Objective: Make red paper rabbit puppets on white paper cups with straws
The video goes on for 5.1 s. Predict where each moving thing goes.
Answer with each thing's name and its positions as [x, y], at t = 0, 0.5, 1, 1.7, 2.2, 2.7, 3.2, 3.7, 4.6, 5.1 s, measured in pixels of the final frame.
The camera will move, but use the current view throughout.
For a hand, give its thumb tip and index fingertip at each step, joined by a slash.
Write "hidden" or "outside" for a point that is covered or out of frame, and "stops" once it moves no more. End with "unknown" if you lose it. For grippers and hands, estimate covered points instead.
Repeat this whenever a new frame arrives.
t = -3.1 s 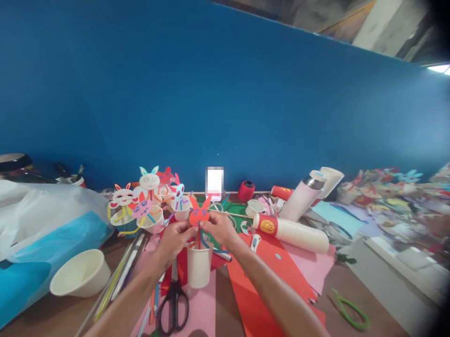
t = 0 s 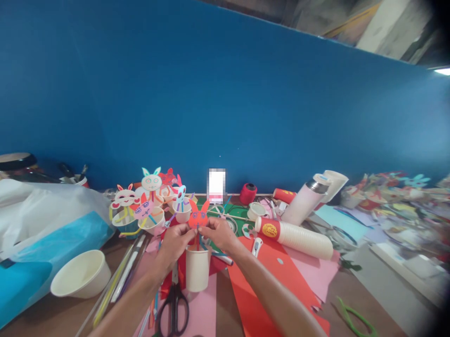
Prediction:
white paper cup with straws: [198, 270] [199, 269] [199, 268] [199, 267] [200, 266] [200, 265] [200, 265] [200, 264] [198, 261] [198, 260]
right hand: [201, 229]/[200, 231] [201, 228]/[203, 231] [201, 228]/[201, 229] [202, 228]/[202, 231] [202, 227]/[203, 229] [202, 226]/[202, 230] [202, 227]/[202, 229] [202, 227]/[202, 229] [210, 224]/[208, 228] [207, 239]/[205, 241]

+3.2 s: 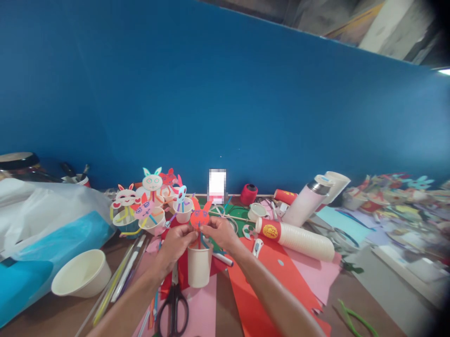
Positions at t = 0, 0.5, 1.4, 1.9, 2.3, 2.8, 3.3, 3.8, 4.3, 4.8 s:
red paper rabbit head: [200, 218] [200, 218] [196, 215] [195, 214] [196, 215] [200, 214] [228, 194] [251, 188] [251, 187] [276, 194]
white paper cup with straws: [200, 266] [200, 265] [198, 261] [198, 261] [198, 261] [198, 259] [219, 231] [238, 217] [237, 216] [261, 225]
left hand: [199, 233]/[200, 236] [200, 233]/[200, 236] [196, 230]/[198, 232] [195, 229]/[195, 232] [196, 229]/[197, 233] [197, 230]/[199, 232] [190, 220]/[191, 217] [192, 223]/[194, 223] [192, 223]/[195, 224] [194, 226]/[197, 225]
right hand: [202, 228]/[202, 230] [202, 228]/[202, 230] [210, 225]/[209, 228] [207, 240]/[205, 242] [202, 245]/[202, 249] [205, 243]/[204, 248] [230, 220]/[229, 225] [247, 209]/[246, 210] [248, 209]/[246, 211] [275, 218]/[273, 222]

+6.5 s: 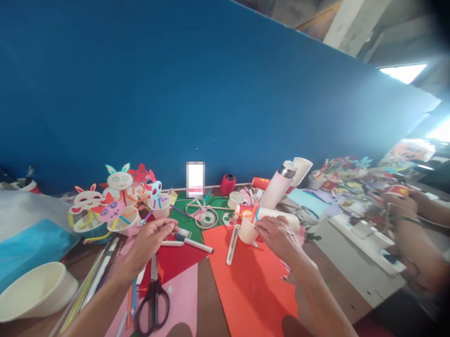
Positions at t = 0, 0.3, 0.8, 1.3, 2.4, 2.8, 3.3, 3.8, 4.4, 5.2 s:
red paper rabbit head: hidden hidden [259, 231] [259, 231] [254, 230] [253, 231] [254, 232] [242, 228] [239, 231] [191, 207]
white paper cup with straws: [247, 230] [248, 232] [193, 255] [179, 254] [177, 254] [178, 252] [178, 255] [175, 260] [174, 262] [174, 265]
right hand: [260, 227]/[258, 229] [261, 228]/[259, 229] [207, 244]/[207, 250] [186, 245]/[185, 247] [249, 216]/[249, 216] [246, 218]/[246, 223] [261, 225]/[268, 230] [244, 217]/[246, 225] [244, 228]/[248, 231] [204, 204]/[206, 210]

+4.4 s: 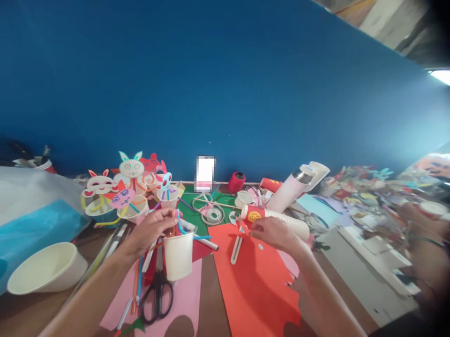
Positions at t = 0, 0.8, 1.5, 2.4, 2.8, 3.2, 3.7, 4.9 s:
red paper rabbit head: [247, 232] [203, 203] [183, 211] [182, 211] [182, 212] [182, 212] [182, 211] [176, 204]
right hand: [252, 229]/[255, 232] [215, 201]/[216, 207] [191, 207]/[195, 212] [191, 209]/[194, 214] [190, 209]/[194, 214] [191, 210]/[194, 215] [190, 206]/[192, 213] [183, 213]/[182, 208]

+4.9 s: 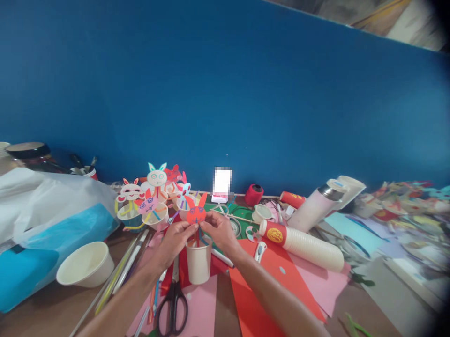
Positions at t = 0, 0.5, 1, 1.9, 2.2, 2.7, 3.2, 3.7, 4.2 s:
red paper rabbit head: [196, 214] [197, 216] [197, 217] [198, 217] [199, 217] [199, 218] [220, 202] [233, 194] [256, 187]
white paper cup with straws: [199, 262] [199, 263] [200, 265] [200, 265] [201, 265] [203, 267] [222, 243] [230, 233] [247, 218]
left hand: [199, 224]/[203, 227] [202, 227]/[204, 230] [203, 229]/[206, 227] [197, 224]/[200, 223] [198, 226]/[201, 224] [200, 227]/[202, 226] [194, 225]/[197, 229] [200, 230]/[196, 240] [210, 249]/[206, 260]
right hand: [201, 223]/[200, 219] [203, 224]/[205, 229] [204, 224]/[206, 231] [203, 225]/[202, 229] [200, 225]/[199, 228] [200, 225]/[197, 227] [221, 209]/[222, 213] [234, 199]/[233, 205] [256, 190]/[255, 196]

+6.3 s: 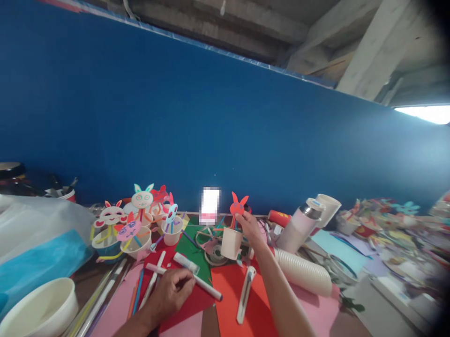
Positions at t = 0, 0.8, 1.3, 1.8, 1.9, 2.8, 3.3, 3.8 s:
red paper rabbit head: [237, 210] [234, 209] [216, 216] [207, 223] [206, 224] [203, 227] [209, 224] [218, 215]
white paper cup with straws: [231, 243] [228, 246] [212, 262] [205, 269] [203, 270] [203, 270] [205, 263] [210, 256]
left hand: [194, 279]/[191, 293] [195, 278]/[187, 292] [189, 259]/[194, 257] [188, 256]/[190, 259] [188, 256]/[188, 260] [184, 255]/[183, 259] [187, 256]/[188, 251] [186, 256]/[187, 254]
right hand: [237, 214]/[235, 217] [233, 214]/[230, 215] [217, 223]/[211, 220] [208, 230]/[203, 227] [206, 231]/[202, 229] [203, 234]/[198, 230] [209, 229]/[204, 227] [217, 221]/[212, 218]

